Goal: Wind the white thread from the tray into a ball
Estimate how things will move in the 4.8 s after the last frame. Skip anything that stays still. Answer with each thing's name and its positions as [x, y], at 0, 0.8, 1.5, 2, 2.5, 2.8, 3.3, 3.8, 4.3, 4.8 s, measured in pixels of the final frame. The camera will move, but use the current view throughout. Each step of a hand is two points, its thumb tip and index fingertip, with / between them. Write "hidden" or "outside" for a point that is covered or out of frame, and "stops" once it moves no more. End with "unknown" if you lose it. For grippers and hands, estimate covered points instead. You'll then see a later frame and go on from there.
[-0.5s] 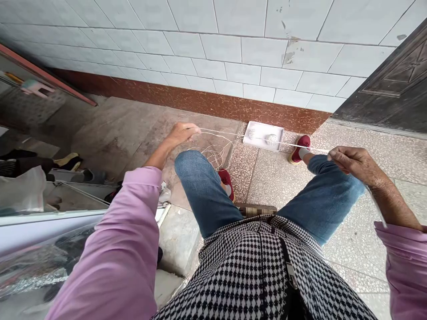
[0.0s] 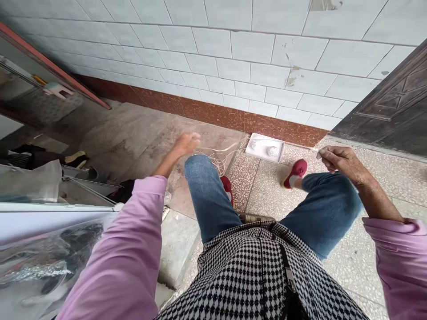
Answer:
white thread: [220, 150] [261, 117] [256, 118] [257, 130] [262, 122] [254, 121] [265, 121] [266, 119] [269, 123] [265, 125]
left hand: [207, 139]/[209, 137] [266, 111]/[264, 117] [260, 110]/[258, 122] [265, 118]/[263, 129] [264, 117]/[268, 119] [259, 104]/[258, 100] [266, 124]/[268, 123] [265, 117]/[263, 128] [268, 118]/[268, 131] [266, 121]/[267, 132]
right hand: [316, 150]/[320, 162] [296, 126]/[293, 133] [265, 114]/[264, 122] [265, 118]/[264, 125] [265, 116]/[266, 124] [251, 135]/[255, 145] [273, 109]/[274, 122] [267, 117]/[264, 122] [268, 121]/[268, 124] [266, 124]/[267, 128]

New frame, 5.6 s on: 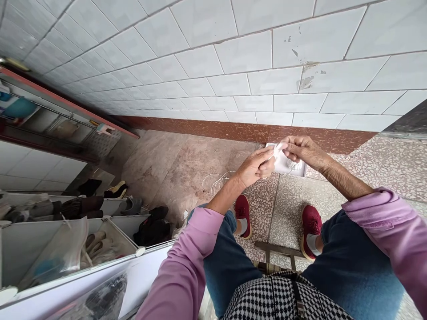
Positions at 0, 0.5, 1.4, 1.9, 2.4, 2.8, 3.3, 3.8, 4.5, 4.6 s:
white thread: [278, 150] [258, 150] [254, 151] [272, 159] [248, 140] [271, 160] [253, 142] [261, 145] [270, 159] [262, 146]
left hand: [278, 149]/[287, 148] [269, 145]/[265, 133] [258, 148]/[261, 141] [276, 159]/[287, 156] [252, 134]/[258, 128] [280, 160]/[286, 157] [259, 137]/[260, 131] [266, 141]/[275, 136] [275, 154]/[286, 154] [265, 141]/[278, 139]
right hand: [278, 145]/[282, 151] [257, 184]/[261, 192] [251, 185]/[260, 193] [274, 143]/[288, 152] [254, 183]/[258, 191] [278, 142]/[288, 151] [252, 192]/[258, 199] [271, 153]/[277, 162] [281, 146]/[287, 152] [276, 154]/[281, 160]

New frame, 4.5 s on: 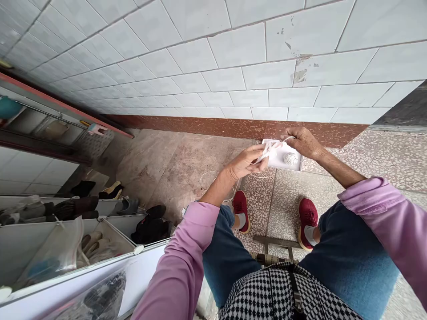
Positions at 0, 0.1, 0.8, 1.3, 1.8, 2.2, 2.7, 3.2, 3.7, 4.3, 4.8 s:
white thread: [266, 152] [257, 139] [274, 151] [266, 151] [259, 140] [265, 149] [257, 142] [238, 139] [251, 143] [242, 134] [266, 151]
left hand: [270, 147]/[281, 146] [260, 134]/[273, 132] [274, 153]/[286, 146] [270, 148]/[275, 146] [262, 137]/[273, 130] [267, 145]/[271, 140] [264, 137]/[271, 134] [242, 133]/[247, 127] [258, 137]/[258, 133] [247, 131]/[248, 122] [270, 149]/[278, 144]
right hand: [276, 139]/[283, 146] [271, 148]/[277, 154] [278, 135]/[279, 147] [270, 149]/[275, 157] [265, 148]/[269, 158] [271, 152]/[272, 159] [272, 138]/[275, 146] [269, 177]/[267, 184] [263, 172]/[263, 180] [251, 193]/[255, 200] [271, 142]/[278, 150]

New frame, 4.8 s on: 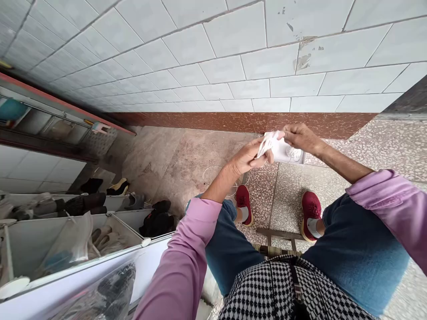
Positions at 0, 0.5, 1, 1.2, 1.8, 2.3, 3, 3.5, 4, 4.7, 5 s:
white thread: [267, 143] [265, 145] [239, 126] [256, 135] [242, 126] [265, 147] [264, 148] [262, 142] [271, 129] [275, 138] [276, 139]
left hand: [272, 140]/[280, 135] [270, 140]/[274, 136] [245, 121]/[251, 113] [261, 130]/[263, 125] [247, 120]/[254, 112] [276, 142]/[284, 142] [275, 144]/[283, 151] [270, 137]/[276, 146] [270, 141]/[270, 136] [270, 148]/[271, 154] [272, 149]/[272, 156]
right hand: [273, 133]/[280, 142] [263, 152]/[269, 161] [258, 168]/[262, 176] [252, 185]/[261, 192] [256, 169]/[262, 178] [284, 121]/[288, 134] [272, 137]/[279, 144] [272, 137]/[270, 143] [284, 124]/[281, 116] [280, 139]/[271, 117] [281, 143]/[268, 119]

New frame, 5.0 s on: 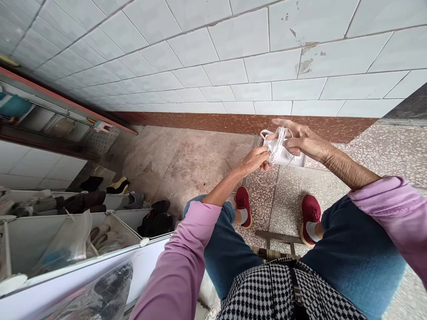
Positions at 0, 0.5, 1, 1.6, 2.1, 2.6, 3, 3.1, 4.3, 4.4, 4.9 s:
white thread: [277, 142] [278, 143] [278, 139] [276, 145] [273, 139] [302, 123] [307, 120] [303, 122] [300, 127] [300, 130] [293, 126]
left hand: [273, 152]/[273, 158] [272, 150]/[273, 155] [277, 147]/[276, 152] [266, 152]/[265, 154] [260, 132]/[268, 130] [290, 123]/[292, 121] [299, 120]/[300, 124] [298, 119]/[303, 121] [300, 127]/[299, 130] [300, 128]/[299, 131] [292, 117]/[292, 124]
right hand: [282, 146]/[269, 122] [281, 145]/[270, 122] [286, 134]/[280, 112] [284, 147]/[276, 129] [282, 146]/[279, 141] [304, 132]/[302, 120] [305, 126]/[304, 111] [302, 126]/[300, 114] [297, 141]/[297, 122] [296, 140]/[296, 123] [289, 127]/[290, 126]

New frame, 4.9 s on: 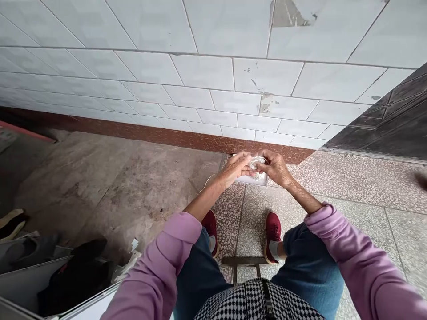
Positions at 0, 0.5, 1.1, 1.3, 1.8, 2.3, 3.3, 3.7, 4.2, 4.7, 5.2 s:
white thread: [256, 162] [259, 164] [249, 163] [249, 161] [254, 167] [255, 162] [254, 168] [262, 167] [255, 168] [262, 170] [254, 166]
left hand: [255, 156]/[255, 158] [256, 158]/[257, 156] [247, 156]/[246, 158] [246, 152]/[249, 158] [254, 162]/[252, 161] [252, 162]/[251, 159] [256, 171]/[254, 169] [262, 167]/[256, 163] [262, 173]/[256, 172] [264, 173]/[259, 171] [258, 174]/[253, 170]
right hand: [252, 163]/[254, 161] [255, 166]/[256, 160] [249, 165]/[253, 164] [253, 164]/[256, 164] [250, 165]/[254, 166] [253, 167]/[256, 164] [258, 161]/[260, 170] [259, 169]/[260, 175] [259, 164]/[263, 172] [259, 160]/[266, 169] [257, 165]/[261, 173]

